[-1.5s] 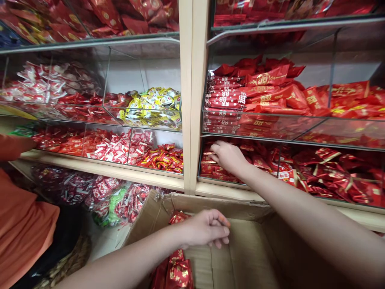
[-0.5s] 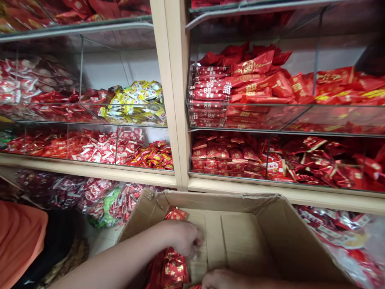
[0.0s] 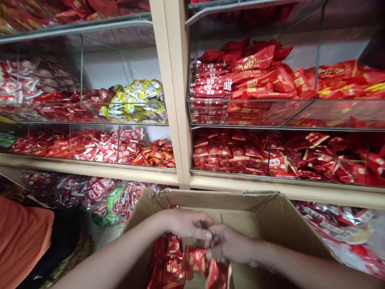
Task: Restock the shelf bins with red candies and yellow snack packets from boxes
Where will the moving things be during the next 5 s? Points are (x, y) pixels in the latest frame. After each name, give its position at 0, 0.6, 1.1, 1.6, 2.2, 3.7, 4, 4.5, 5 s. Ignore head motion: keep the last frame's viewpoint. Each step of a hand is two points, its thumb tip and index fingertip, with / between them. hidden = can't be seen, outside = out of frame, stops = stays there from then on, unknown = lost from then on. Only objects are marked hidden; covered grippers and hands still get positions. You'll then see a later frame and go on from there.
red candy packet with gold print: (217, 275) (210, 199) (216, 191) (222, 195) (225, 202) (222, 147) hidden hidden hidden
red candy packet with gold print: (196, 261) (211, 225) (211, 225) (211, 225) (211, 225) (211, 225) (211, 225) (211, 225) (207, 222)
left hand: (209, 238)/(214, 228) (212, 191)/(207, 184) (222, 202)/(213, 186) (223, 198)/(219, 189) (217, 191)/(229, 201) (209, 187)/(219, 193) (236, 241)/(234, 236) (230, 268)/(236, 258) (211, 280)/(217, 257)
right hand: (207, 258)/(209, 249) (219, 196)/(221, 199) (227, 191)/(226, 188) (233, 189)/(227, 186) (227, 194)/(232, 201) (227, 152)/(222, 149) (217, 146)/(212, 147) (220, 148)/(214, 148) (211, 234)/(205, 222)

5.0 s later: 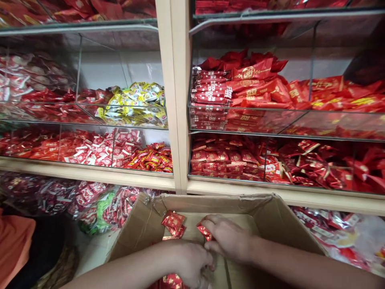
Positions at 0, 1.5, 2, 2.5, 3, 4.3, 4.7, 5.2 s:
red candy packet with gold print: (205, 231) (217, 207) (218, 163) (202, 151) stops
left hand: outside/(216, 269) (213, 202)/(222, 204) (211, 198)/(207, 188) (215, 217)/(216, 208) (219, 226)/(223, 220) (223, 241)/(226, 235) (224, 247)/(228, 240) (194, 234)/(197, 232)
right hand: (210, 245)/(204, 232) (223, 202)/(220, 192) (220, 165)/(227, 166) (203, 152)/(207, 144) (203, 156)/(205, 154) (209, 158)/(215, 160) (212, 158)/(215, 160) (217, 272)/(214, 264)

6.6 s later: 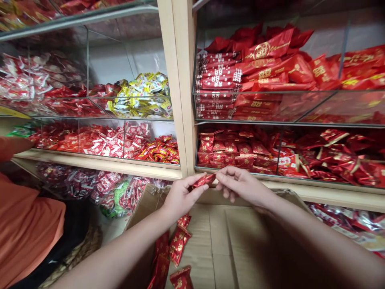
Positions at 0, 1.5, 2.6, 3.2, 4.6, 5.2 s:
red candy packet with gold print: (204, 181) (213, 177) (221, 142) stops
red candy packet with gold print: (184, 220) (184, 220) (184, 220) hidden (218, 205) (213, 187)
left hand: (208, 187)/(211, 175) (215, 192)/(206, 168) (208, 190)/(211, 182) (192, 229)/(197, 210) (214, 193)/(225, 200) (216, 190)/(220, 183)
right hand: (215, 176)/(215, 181) (222, 170)/(225, 169) (227, 136)/(227, 137) (225, 167)/(224, 168) (225, 196)/(225, 198) (223, 206)/(214, 200)

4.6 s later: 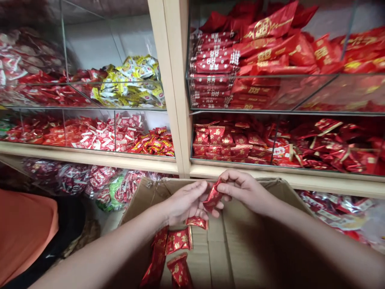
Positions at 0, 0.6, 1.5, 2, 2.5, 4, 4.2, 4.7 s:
red candy packet with gold print: (213, 195) (207, 178) (207, 194) (232, 130) (231, 133) (231, 149) (237, 133) (229, 136)
left hand: (209, 184)/(220, 191) (210, 181)/(215, 173) (210, 190)/(202, 165) (217, 207)/(223, 192) (219, 217)/(226, 205) (203, 181)/(210, 184) (217, 210)/(218, 210) (212, 226)/(217, 223)
right hand: (219, 186)/(220, 189) (218, 196)/(209, 191) (211, 181)/(208, 182) (238, 126)/(233, 127) (237, 127)/(231, 127) (240, 149)/(239, 146) (248, 128)/(245, 127) (236, 129)/(234, 131)

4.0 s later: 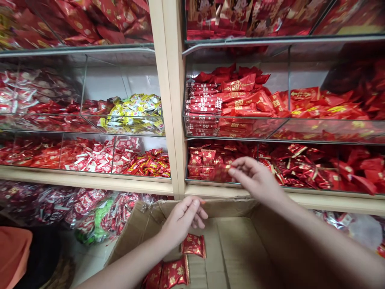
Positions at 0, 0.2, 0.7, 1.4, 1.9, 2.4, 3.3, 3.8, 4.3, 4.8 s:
red candy packet with gold print: (221, 173) (227, 157) (220, 158) stops
red candy packet with gold print: (193, 245) (193, 245) (193, 245) (193, 245) (193, 245) (193, 245) (193, 245) (193, 245) (198, 252) (209, 220)
left hand: (198, 202)/(205, 205) (213, 233)/(214, 233) (209, 252)/(214, 248) (193, 272)/(190, 264) (205, 220)/(207, 222) (222, 163)/(230, 147) (230, 166)/(230, 163) (236, 163)/(234, 162) (194, 269)/(207, 240) (214, 234)/(207, 203)
right hand: (229, 172)/(229, 169) (235, 153)/(233, 152) (226, 153)/(224, 154) (211, 235)/(213, 235) (232, 169)/(233, 170) (241, 164)/(240, 167) (250, 170)/(249, 172) (254, 167)/(249, 167) (218, 240)/(217, 236) (211, 221)/(214, 225)

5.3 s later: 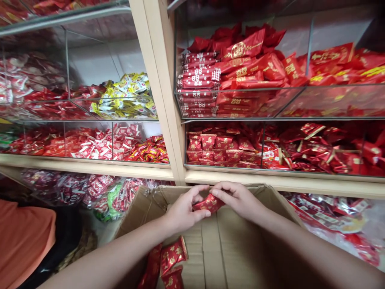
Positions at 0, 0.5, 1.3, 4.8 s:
red candy packet with gold print: (209, 204) (208, 202) (248, 140) (238, 143)
left hand: (211, 213)/(209, 189) (215, 206)/(215, 194) (231, 273)/(241, 243) (180, 285)/(189, 255)
right hand: (214, 193)/(211, 197) (218, 191)/(214, 190) (261, 143)/(259, 140) unknown

